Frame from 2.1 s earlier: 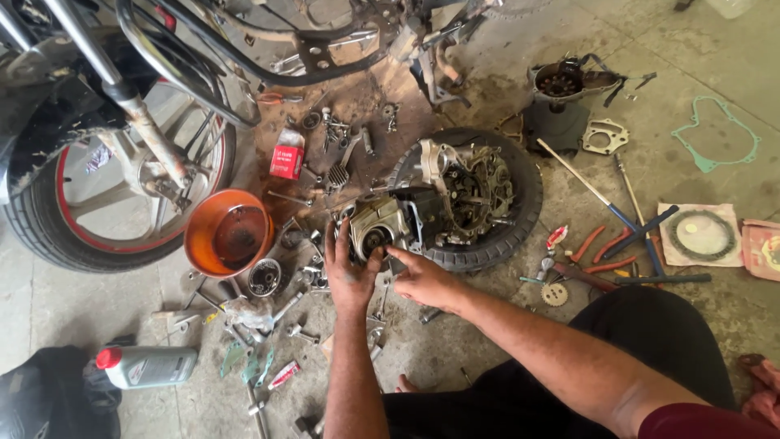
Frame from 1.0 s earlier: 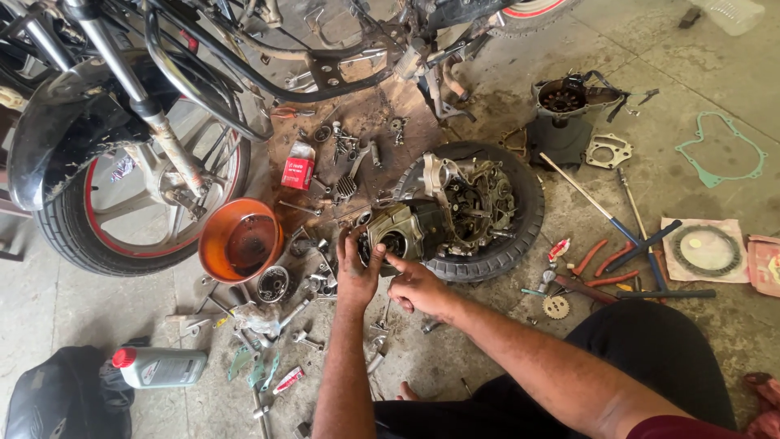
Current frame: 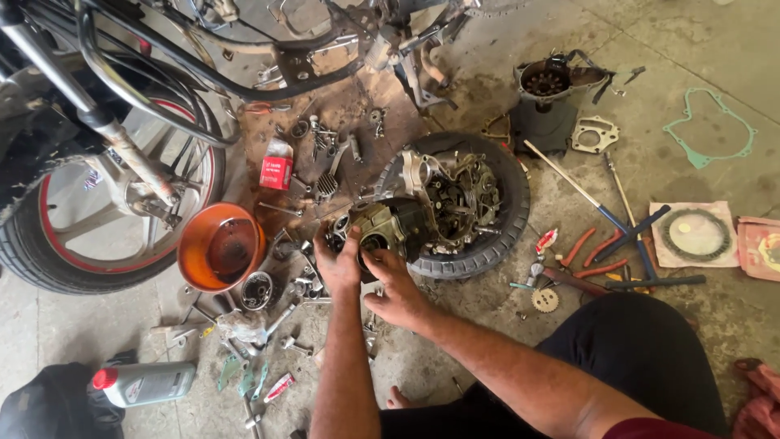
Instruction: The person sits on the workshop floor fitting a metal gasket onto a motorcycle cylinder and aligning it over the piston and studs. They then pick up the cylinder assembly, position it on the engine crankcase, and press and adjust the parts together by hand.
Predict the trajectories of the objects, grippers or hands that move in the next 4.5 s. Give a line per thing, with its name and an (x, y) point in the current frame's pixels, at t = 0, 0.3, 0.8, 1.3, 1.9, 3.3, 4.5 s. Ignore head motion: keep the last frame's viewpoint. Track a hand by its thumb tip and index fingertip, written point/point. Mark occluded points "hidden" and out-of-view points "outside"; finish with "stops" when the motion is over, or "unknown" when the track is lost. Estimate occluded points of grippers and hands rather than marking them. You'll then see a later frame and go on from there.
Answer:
silver cylinder head: (368, 234) (367, 230) (367, 230) (364, 233) (359, 232) (366, 230) (349, 235)
left hand: (356, 228)/(324, 223) (355, 226)/(331, 215) (354, 224)/(334, 212) (350, 227)/(329, 217) (351, 222)/(313, 220) (366, 247)/(322, 231) (358, 242)/(329, 254)
right hand: (369, 299)/(362, 250) (368, 298)/(361, 251) (368, 293)/(360, 248) (377, 290)/(363, 254) (379, 292)/(356, 259) (390, 277)/(369, 240) (319, 234)/(323, 216)

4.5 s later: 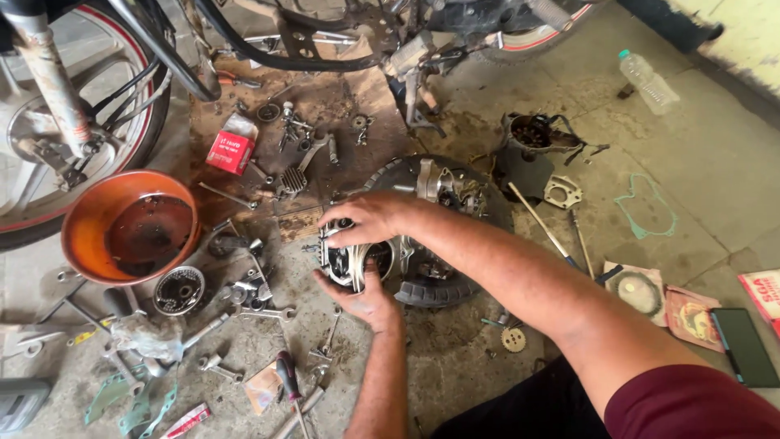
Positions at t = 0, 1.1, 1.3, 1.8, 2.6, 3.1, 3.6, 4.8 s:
right hand: (330, 242)/(326, 223) (347, 224)/(341, 215) (341, 227)/(337, 220) (348, 224)/(336, 210) (351, 228)/(336, 213) (349, 229)/(340, 211) (347, 227)/(337, 212) (455, 192)/(449, 174)

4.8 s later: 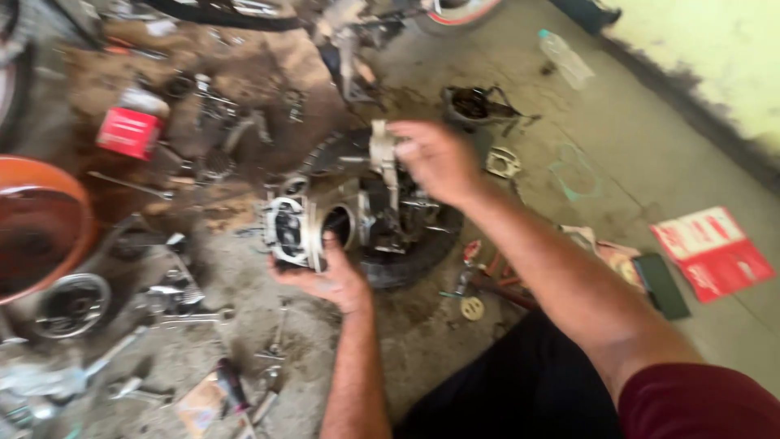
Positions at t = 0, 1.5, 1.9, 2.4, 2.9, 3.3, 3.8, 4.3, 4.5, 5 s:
ball-peen hammer with reddish wooden handle: (502, 288) (524, 198) (375, 216) (360, 212) (466, 219) (566, 423) hidden hidden hidden hidden
silver cylinder head: (310, 227) (319, 220) (318, 211) (319, 214) (320, 218) (319, 220) (299, 241) (299, 253) (302, 254) (299, 260)
left hand: (329, 230)/(267, 255) (341, 224)/(278, 253) (342, 222)/(278, 251) (341, 218)/(280, 246) (337, 226)/(277, 249) (336, 232)/(250, 263) (304, 257)/(255, 256) (280, 267)/(281, 260) (287, 270)/(269, 258) (283, 279)/(274, 272)
right hand: (405, 151)/(396, 133) (547, 218)/(543, 203) (414, 230)/(353, 207) (389, 228)/(328, 203) (479, 236)/(451, 202) (550, 366)/(560, 376) (515, 309)/(506, 307) (256, 218)/(272, 220) (268, 230)/(289, 235) (278, 235)/(294, 227)

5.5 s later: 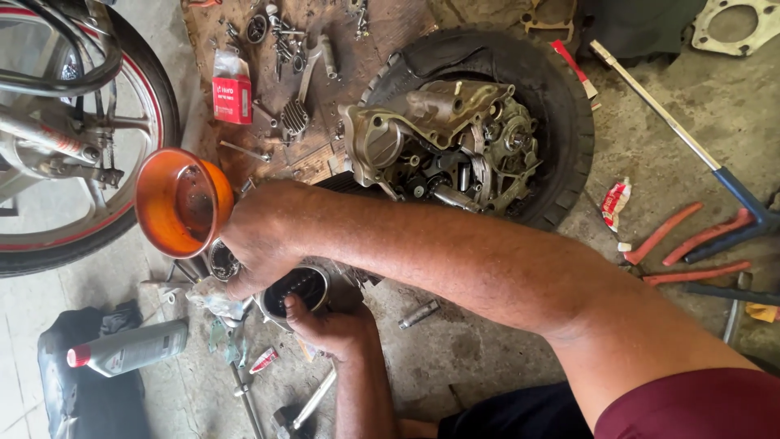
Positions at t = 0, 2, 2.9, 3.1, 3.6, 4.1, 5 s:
ball-peen hammer with reddish wooden handle: hidden hidden (275, 410) (285, 403) (291, 427) (271, 427) (301, 410)
left hand: (291, 302)/(290, 272) (320, 289)/(270, 303) (319, 293)/(272, 301) (320, 297)/(275, 298) (325, 296)/(277, 295) (330, 288)/(277, 294) (337, 288)/(280, 296)

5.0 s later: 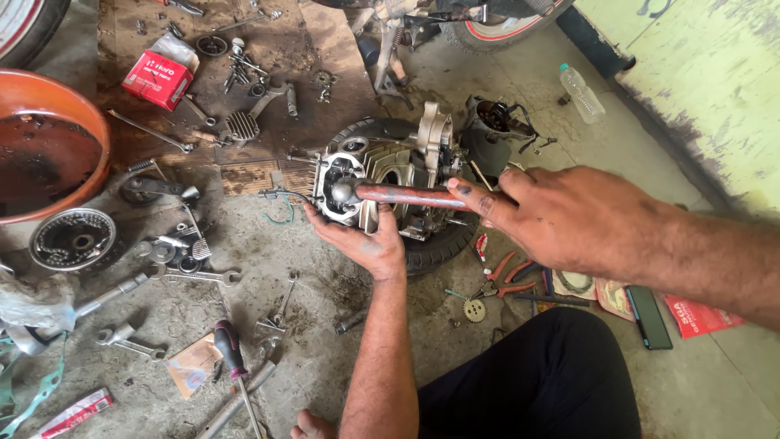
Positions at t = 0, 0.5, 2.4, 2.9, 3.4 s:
silver cylinder head: (360, 187) (362, 185) (283, 209) (312, 207) (318, 199)
left hand: (384, 198)/(309, 206) (385, 199)/(312, 205) (287, 226)/(228, 226) (313, 218)/(234, 220) (318, 213)/(246, 204)

